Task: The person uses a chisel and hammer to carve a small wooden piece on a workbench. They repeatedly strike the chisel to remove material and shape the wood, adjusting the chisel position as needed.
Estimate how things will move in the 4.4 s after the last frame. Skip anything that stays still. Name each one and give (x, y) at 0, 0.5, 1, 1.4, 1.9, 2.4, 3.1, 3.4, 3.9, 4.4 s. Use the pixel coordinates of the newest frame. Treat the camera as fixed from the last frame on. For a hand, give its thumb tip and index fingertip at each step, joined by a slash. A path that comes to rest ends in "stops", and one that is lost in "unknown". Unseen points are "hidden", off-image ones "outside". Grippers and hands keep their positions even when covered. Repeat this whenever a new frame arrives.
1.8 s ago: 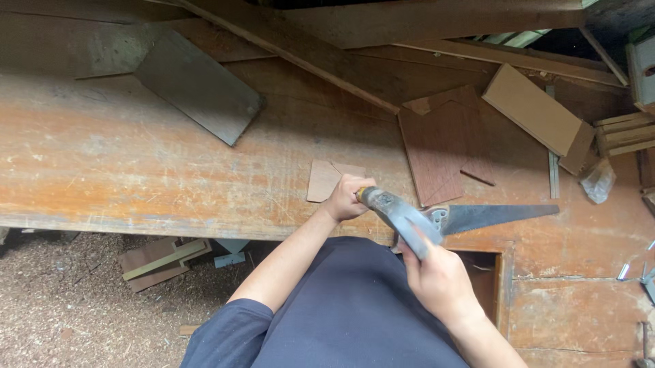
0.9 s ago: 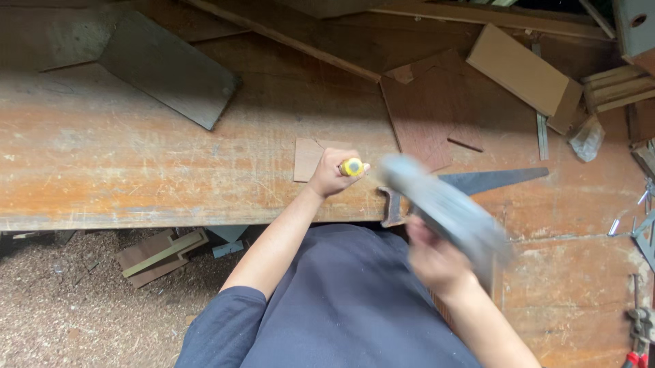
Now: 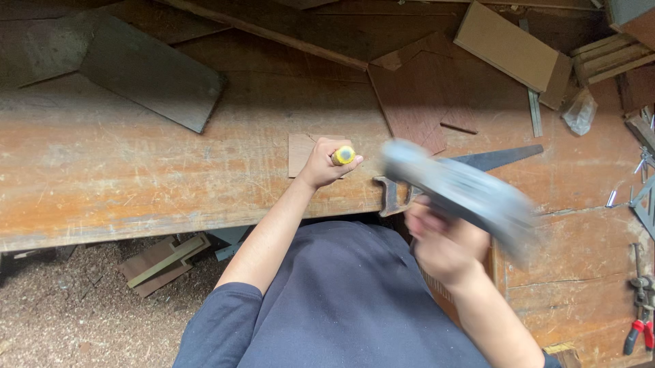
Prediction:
claw hammer: (455, 199) (383, 148) (368, 161) (369, 163) (367, 162) (357, 163) (347, 174) (349, 170) (362, 169) (357, 174)
yellow-handled chisel: (343, 156) (343, 157) (325, 141) (302, 141) (302, 142) (313, 142) (327, 153) (310, 145) (331, 153) (330, 148)
small notched wooden piece: (307, 155) (307, 155) (307, 155) (331, 165) (331, 172) (320, 177) (300, 180) (312, 176) (319, 166) (315, 169)
left hand: (361, 163)/(349, 163) (361, 162)/(348, 167) (344, 138)/(339, 145) (315, 124)/(315, 135) (311, 122)/(312, 132) (334, 140)/(326, 148) (346, 167)/(339, 169) (334, 154)/(330, 157) (353, 165)/(346, 167) (351, 155)/(342, 158)
right hand: (420, 218)/(421, 197) (377, 163)/(383, 174) (366, 173)/(367, 181) (367, 174)/(366, 181) (366, 173)/(368, 182) (362, 178)/(366, 174) (344, 183)/(342, 175) (353, 184)/(359, 182) (362, 181)/(367, 180) (355, 185)/(360, 182)

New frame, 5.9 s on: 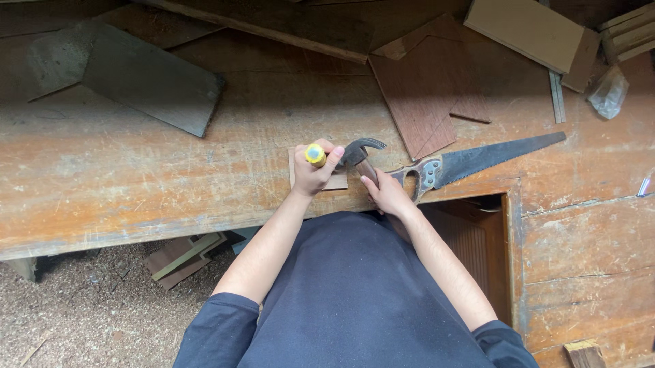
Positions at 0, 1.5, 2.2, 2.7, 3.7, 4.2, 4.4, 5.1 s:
claw hammer: (363, 166) (379, 187) (377, 181) (424, 190) (484, 254) (372, 184) (389, 184) (350, 199)
yellow-handled chisel: (316, 157) (339, 173) (332, 175) (333, 170) (333, 162) (336, 168) (337, 166) (343, 161)
left hand: (341, 148)/(339, 156) (357, 178)/(358, 169) (352, 177)/(351, 168) (353, 169)/(343, 170) (353, 167)/(341, 168) (354, 172)/(355, 164) (356, 171)/(342, 173) (355, 171)/(345, 171)
right hand: (362, 177)/(364, 176) (378, 218)/(384, 200) (378, 217)/(386, 191) (408, 229)/(416, 209) (432, 264)/(435, 247) (377, 217)/(384, 201) (387, 214)/(394, 199) (358, 227)/(360, 213)

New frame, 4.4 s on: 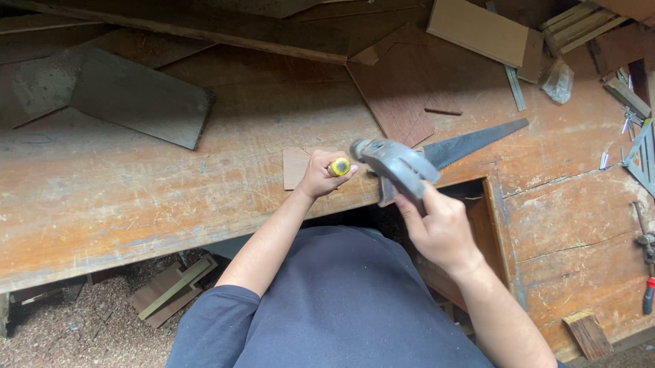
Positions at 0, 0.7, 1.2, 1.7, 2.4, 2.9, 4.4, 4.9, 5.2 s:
claw hammer: (397, 169) (361, 190) (574, 234) (393, 176) (373, 184) (537, 234) (362, 180) stops
yellow-handled chisel: (339, 168) (343, 163) (336, 168) (338, 170) (333, 173) (341, 168) (292, 133) (283, 142) (309, 151)
left hand: (357, 169)/(344, 173) (356, 170)/(346, 171) (354, 169)/(343, 172) (355, 170)/(345, 174) (355, 177)/(351, 171) (358, 171)/(345, 175) (302, 119)/(298, 123) (292, 131)/(288, 136) (331, 154)/(326, 159)
right hand: (400, 196)/(403, 182) (372, 215)/(372, 201) (497, 252)/(473, 228) (396, 201)/(403, 182) (386, 214)/(389, 197) (490, 260)/(484, 222) (363, 192)/(362, 199) stops

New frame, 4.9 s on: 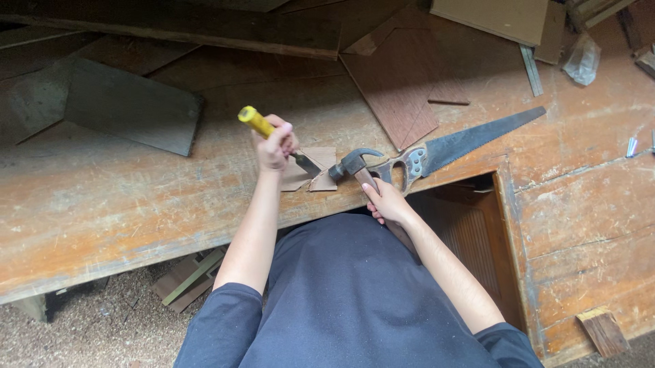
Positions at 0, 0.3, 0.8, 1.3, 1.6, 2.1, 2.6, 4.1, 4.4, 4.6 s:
claw hammer: (362, 173) (362, 172) (362, 171) (367, 162) (513, 194) (377, 183) (491, 212) (376, 174) (453, 166) (556, 208)
yellow-handled chisel: (278, 139) (304, 148) (313, 154) (329, 171) (333, 174) (337, 176) (339, 162) (338, 157) (342, 158) (342, 161)
left hand: (287, 127)/(283, 132) (327, 150)/(321, 156) (335, 156)/(332, 159) (347, 169)/(338, 171) (349, 173)/(342, 173) (351, 179)/(351, 171) (354, 161)/(347, 163) stops
right hand: (363, 185)/(362, 189) (364, 184)/(362, 189) (364, 184)/(362, 190) (369, 179)/(371, 188) (469, 224)/(451, 197) (391, 206)/(389, 179) (446, 220)/(449, 201) (383, 193)/(387, 172) (440, 198)/(433, 184) (502, 223)/(482, 190)

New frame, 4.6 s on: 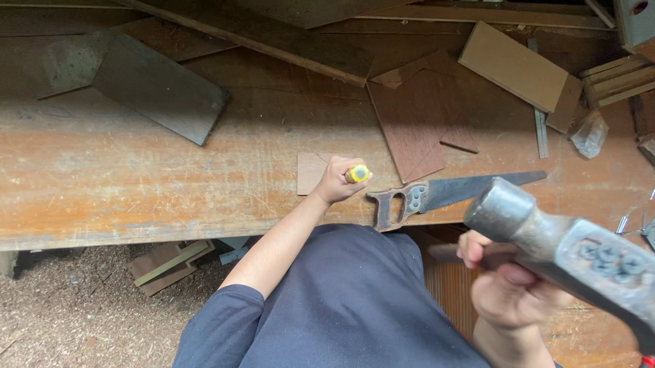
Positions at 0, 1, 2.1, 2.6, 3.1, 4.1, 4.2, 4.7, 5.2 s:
claw hammer: (568, 261) (567, 271) (393, 187) (389, 182) (368, 200) (372, 196) (372, 198) (373, 197) (381, 198)
yellow-handled chisel: (356, 175) (361, 175) (349, 174) (357, 170) (335, 151) (300, 154) (300, 163) (324, 167) (356, 192)
left hand: (372, 177)/(364, 176) (373, 181)/(369, 177) (370, 185)/(372, 173) (372, 176)/(361, 176) (354, 157)/(348, 160) (313, 147)/(309, 153) (315, 155)/(311, 161) (347, 169)/(342, 173) (371, 190)/(360, 189)
right hand: (513, 265)/(498, 230) (503, 267)/(508, 239) (393, 208)/(398, 194) (387, 202)/(395, 197) (368, 216)/(376, 210) (370, 214)/(378, 206) (370, 213)/(378, 206) (371, 214)/(379, 208) (375, 210)/(381, 202)

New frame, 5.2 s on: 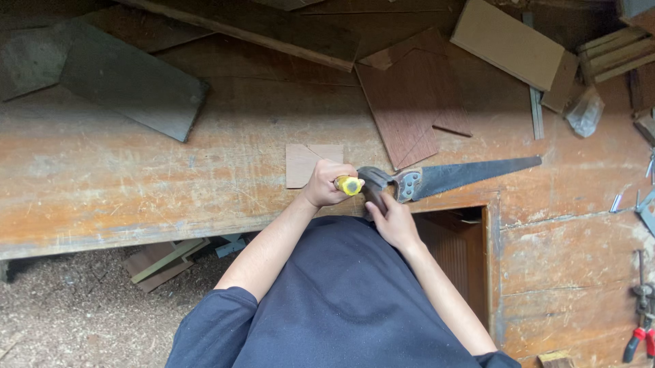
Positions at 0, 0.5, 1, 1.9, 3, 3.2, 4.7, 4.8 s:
claw hammer: (375, 189) (465, 254) (410, 189) (408, 203) (411, 202) (559, 273) (401, 199) (401, 198)
right hand: (368, 201)/(375, 193) (426, 247)/(427, 230) (403, 212)/(407, 199) (398, 222)/(403, 207) (408, 229)/(408, 219) (558, 275)/(501, 244) (397, 222)/(402, 210) (397, 220)/(400, 208)

